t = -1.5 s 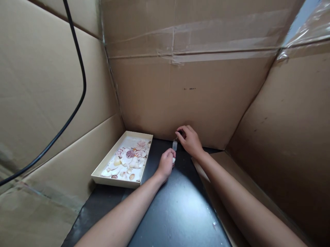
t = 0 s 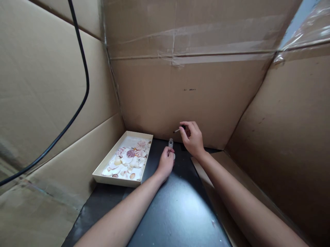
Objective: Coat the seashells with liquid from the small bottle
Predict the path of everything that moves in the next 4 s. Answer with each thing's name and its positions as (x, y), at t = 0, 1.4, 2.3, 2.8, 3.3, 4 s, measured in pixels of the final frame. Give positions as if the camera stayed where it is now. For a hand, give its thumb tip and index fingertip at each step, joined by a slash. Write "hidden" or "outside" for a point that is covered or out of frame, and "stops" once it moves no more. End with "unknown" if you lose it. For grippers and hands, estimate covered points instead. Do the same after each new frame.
small applicator brush with black cap: (179, 130) (183, 156) (182, 158) (183, 156) stops
left hand: (173, 153)/(173, 152) (173, 153)/(172, 152) (173, 153)/(173, 152) (173, 153)/(175, 152) (175, 154)/(178, 154) (137, 158)/(142, 159)
right hand: (182, 128)/(180, 124) (185, 156)/(187, 156) (184, 158)/(187, 158) (184, 158)/(187, 158) (187, 156)/(188, 156) (187, 156)/(187, 156)

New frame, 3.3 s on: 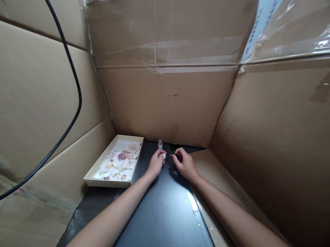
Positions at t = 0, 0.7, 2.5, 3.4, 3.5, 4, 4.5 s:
small applicator brush with black cap: (173, 155) (172, 156) (173, 155) (174, 154) (175, 152) (173, 148) (168, 154)
small white seashell: hidden hidden hidden hidden (154, 161) (161, 157) (161, 156)
left hand: (164, 155)/(167, 154) (128, 160)/(132, 161) (119, 168)/(117, 175) (132, 156)/(134, 158) (152, 156)/(153, 159) (159, 153)/(159, 155) (163, 155)/(159, 153)
right hand: (174, 156)/(175, 156) (174, 155)/(174, 155) (174, 155)/(175, 154) (176, 153)/(177, 154) (176, 152)/(177, 153) (175, 148)/(175, 147) (170, 153)/(169, 151)

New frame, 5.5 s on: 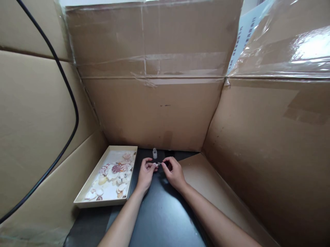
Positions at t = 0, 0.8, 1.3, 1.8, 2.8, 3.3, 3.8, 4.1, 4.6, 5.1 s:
small applicator brush with black cap: (162, 163) (160, 164) (160, 164) (160, 164) (155, 146) (154, 149) (156, 142) (162, 157) (162, 163) (161, 164)
right hand: (162, 164)/(162, 163) (161, 166)/(161, 164) (161, 164)/(162, 163) (162, 165)/(162, 163) (155, 148)/(152, 144) (155, 151)/(151, 147) (157, 144)/(154, 140) (164, 157)/(163, 153) (163, 164)/(164, 161) (162, 166)/(164, 164)

